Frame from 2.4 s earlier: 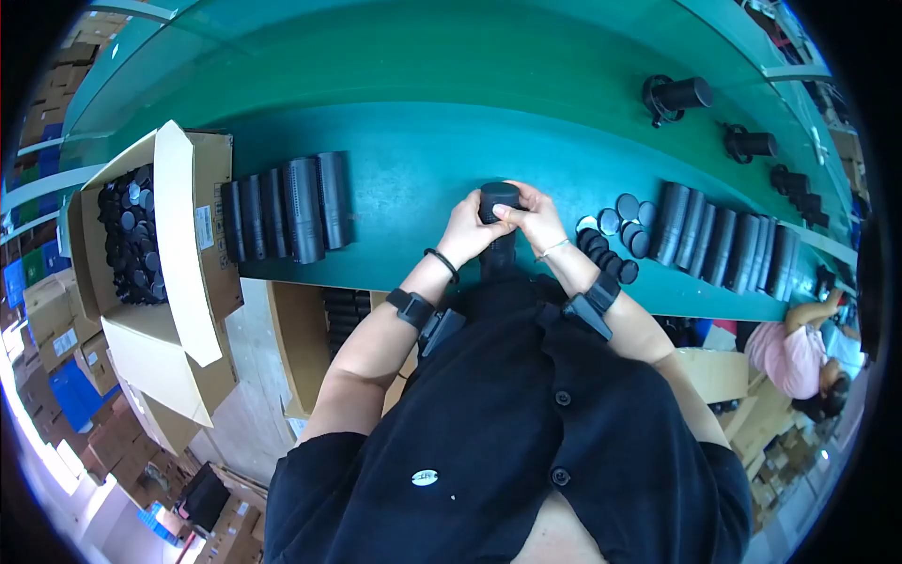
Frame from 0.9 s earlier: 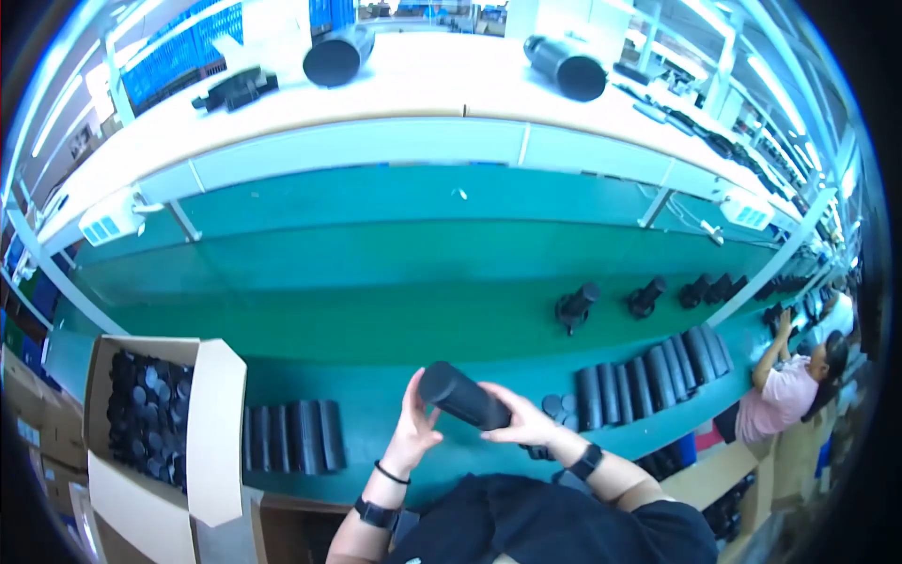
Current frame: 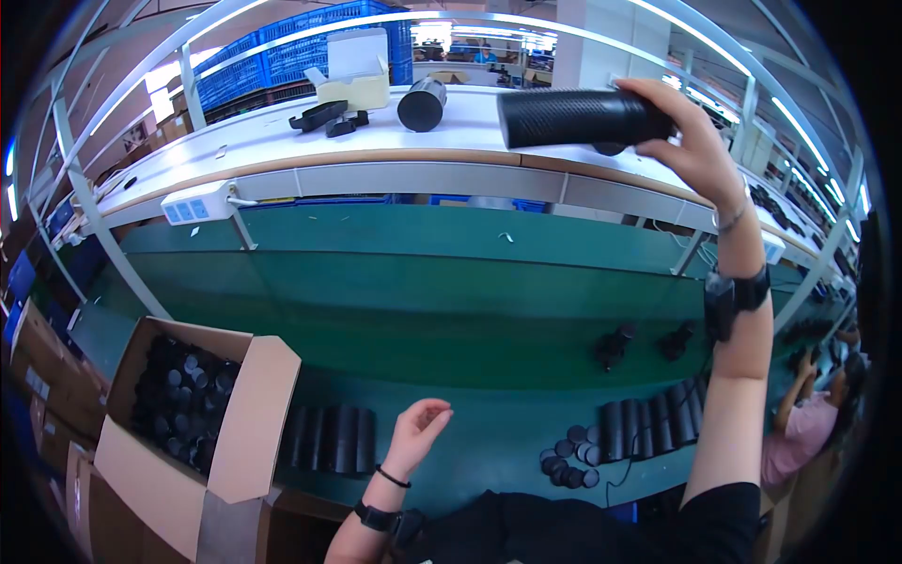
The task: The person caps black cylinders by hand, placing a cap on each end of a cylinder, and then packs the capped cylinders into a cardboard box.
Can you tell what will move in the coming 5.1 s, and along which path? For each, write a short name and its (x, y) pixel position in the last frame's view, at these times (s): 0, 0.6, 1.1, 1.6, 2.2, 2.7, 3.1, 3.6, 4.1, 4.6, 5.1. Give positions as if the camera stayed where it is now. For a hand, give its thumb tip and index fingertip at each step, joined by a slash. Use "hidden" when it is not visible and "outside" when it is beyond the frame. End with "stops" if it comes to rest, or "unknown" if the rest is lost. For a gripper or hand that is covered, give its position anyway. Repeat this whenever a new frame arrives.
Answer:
black cylinder: (365, 441) (365, 441) (353, 446) (462, 452) (474, 453) (476, 451) (489, 454) (472, 445) (455, 447) (503, 455) (487, 457)
round black cap: hidden hidden hidden (464, 449) (478, 448) (481, 444) (468, 450) (542, 417) stops
round black cap: hidden hidden hidden hidden hidden hidden hidden hidden (566, 445) (523, 427) (506, 435)
left hand: (447, 416)/(448, 407) (428, 443)/(425, 442) (347, 433)/(318, 413) (470, 469)/(466, 434) (488, 470)/(475, 434) (489, 466)/(478, 437) (496, 472)/(492, 443) (476, 458)/(467, 427) (461, 449)/(446, 425) (511, 471)/(516, 437) (491, 469)/(502, 440)

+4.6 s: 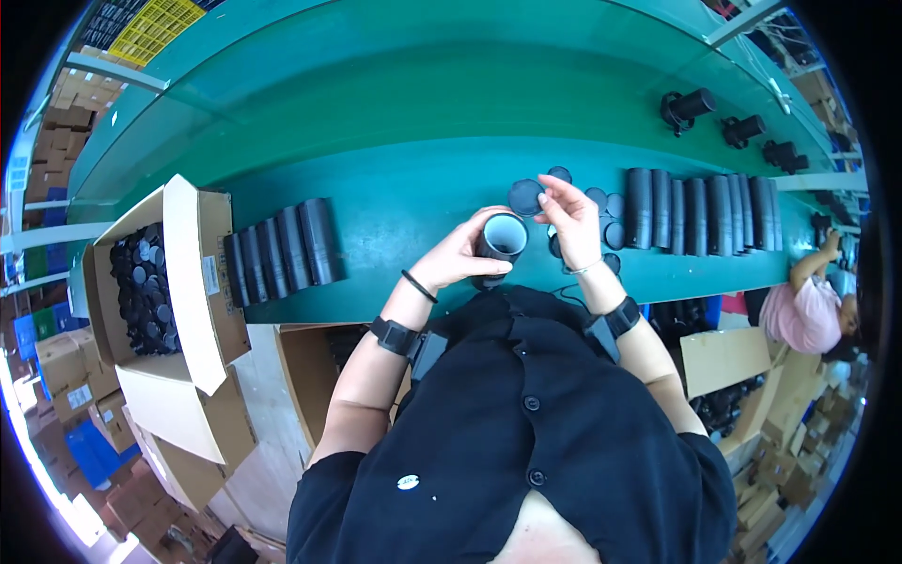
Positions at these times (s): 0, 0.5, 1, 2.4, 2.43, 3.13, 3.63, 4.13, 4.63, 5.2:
black cylinder: (498, 248) (475, 250) (444, 234) (461, 241) (461, 241) (458, 240) (459, 238) (465, 239) (458, 236) (464, 243)
round black cap: (526, 196) (501, 210) (727, 282) hidden hidden hidden hidden hidden hidden hidden
round black cap: hidden hidden hidden (481, 229) (482, 229) (480, 228) (477, 228) (474, 235) (461, 233) (483, 237)
left hand: (512, 268)/(516, 213) (484, 264)/(497, 216) (444, 223)/(439, 191) (489, 263)/(474, 211) (490, 263)/(475, 211) (490, 244)/(478, 213) (490, 241)/(479, 213) (481, 242)/(468, 206) (473, 237)/(467, 217) (496, 256)/(481, 220)
right hand: (542, 198)/(540, 178) (523, 203)/(489, 199) (745, 289)/(725, 254) (494, 249)/(472, 215) (494, 249)/(472, 215) (493, 247)/(470, 215) (493, 245)/(470, 216) (483, 233)/(464, 211) (473, 255)/(451, 215) (496, 260)/(473, 219)

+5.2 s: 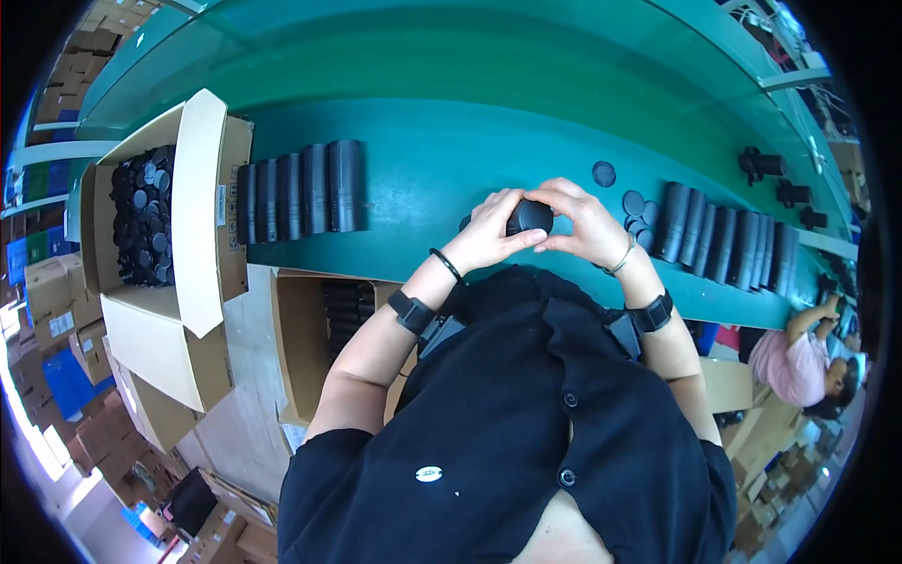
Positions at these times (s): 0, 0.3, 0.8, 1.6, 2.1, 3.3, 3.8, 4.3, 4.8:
black cylinder: (516, 220) (515, 219) (511, 220) (498, 218) (542, 192) (740, 150) stops
round black cap: (534, 217) (535, 216) (530, 215) (517, 219) (482, 162) hidden hidden hidden hidden
left hand: (545, 241)/(532, 200) (543, 242)/(529, 198) (544, 237)/(532, 200) (533, 237)/(523, 185) (474, 149)/(500, 153) (663, 207)/(649, 177) (639, 210)/(619, 181) (588, 204)/(568, 173) (367, 171)/(329, 138)
right hand: (544, 244)/(531, 197) (549, 241)/(534, 196) (547, 237)/(527, 202) (520, 220)/(508, 201) (520, 239)/(522, 181) (596, 102)/(593, 100) (571, 124)/(571, 120) (592, 154)/(592, 150) (608, 231)/(609, 226)

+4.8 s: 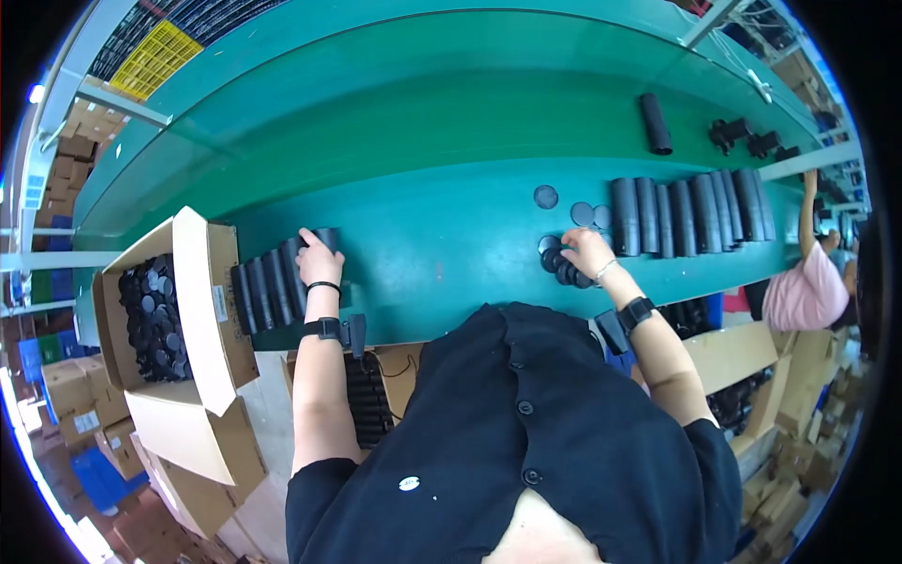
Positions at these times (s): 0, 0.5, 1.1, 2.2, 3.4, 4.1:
black cylinder: (330, 258) (419, 252) (455, 268) (447, 260) (459, 256) (499, 161)
left hand: (341, 253)/(303, 230) (433, 261)/(418, 223) (474, 286)/(462, 240) (469, 274)/(449, 231) (469, 249)/(470, 225) (371, 230)/(364, 221)
right hand: (567, 251)/(568, 245) (555, 226)/(555, 221) (473, 249)/(464, 242) (463, 250)/(450, 232) (496, 273)/(481, 220) (540, 183)/(534, 146)

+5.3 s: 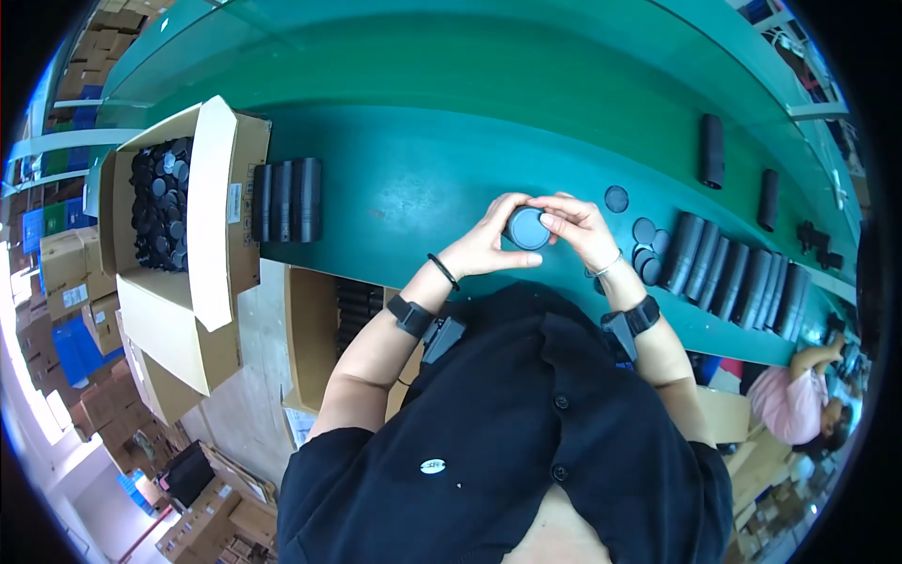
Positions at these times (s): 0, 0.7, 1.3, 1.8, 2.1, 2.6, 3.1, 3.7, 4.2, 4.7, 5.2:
black cylinder: (524, 230) (516, 207) (667, 121) (681, 133) stops
black cylinder: (307, 200) (307, 200) (357, 183) (498, 220) (503, 244) (510, 199) (656, 105) (665, 124) stops
black cylinder: (283, 202) (283, 202) (283, 202) (283, 202) (283, 202) (283, 202) (294, 203) (285, 189) (471, 207) (523, 245) (513, 240)
left hand: (532, 250)/(531, 199) (468, 169)/(481, 161) (375, 180)/(355, 155) (509, 248)/(510, 196) (523, 258)/(521, 215) (474, 173)/(484, 157) (313, 174)/(290, 162) (294, 179)/(266, 169) (458, 213)/(452, 160) (528, 260)/(526, 206) (524, 254)/(521, 210)
right hand: (543, 218)/(530, 203) (530, 248)/(534, 190) (657, 142)/(685, 130) (527, 215)/(518, 199) (530, 245)/(523, 221) (521, 240)/(519, 185) (612, 130)/(640, 105) (548, 188)/(547, 173) (504, 198)/(495, 175) (541, 228)/(524, 214) (531, 227)/(517, 208)

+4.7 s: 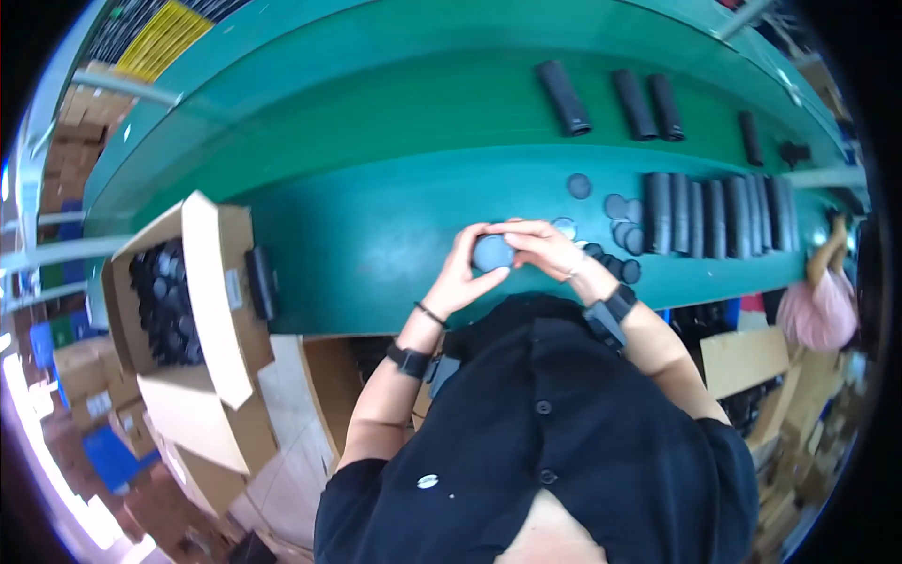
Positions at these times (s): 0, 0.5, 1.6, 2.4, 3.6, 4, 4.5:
left hand: (508, 272)/(491, 224) (502, 267)/(487, 230) (509, 263)/(492, 223) (506, 260)/(489, 220) (487, 252)/(485, 220) (504, 274)/(491, 229) (505, 271)/(491, 229)
right hand: (509, 239)/(491, 232) (499, 240)/(482, 228) (500, 258)/(490, 211) (492, 267)/(492, 215) (499, 248)/(483, 220) (494, 284)/(491, 226) (497, 275)/(496, 225)

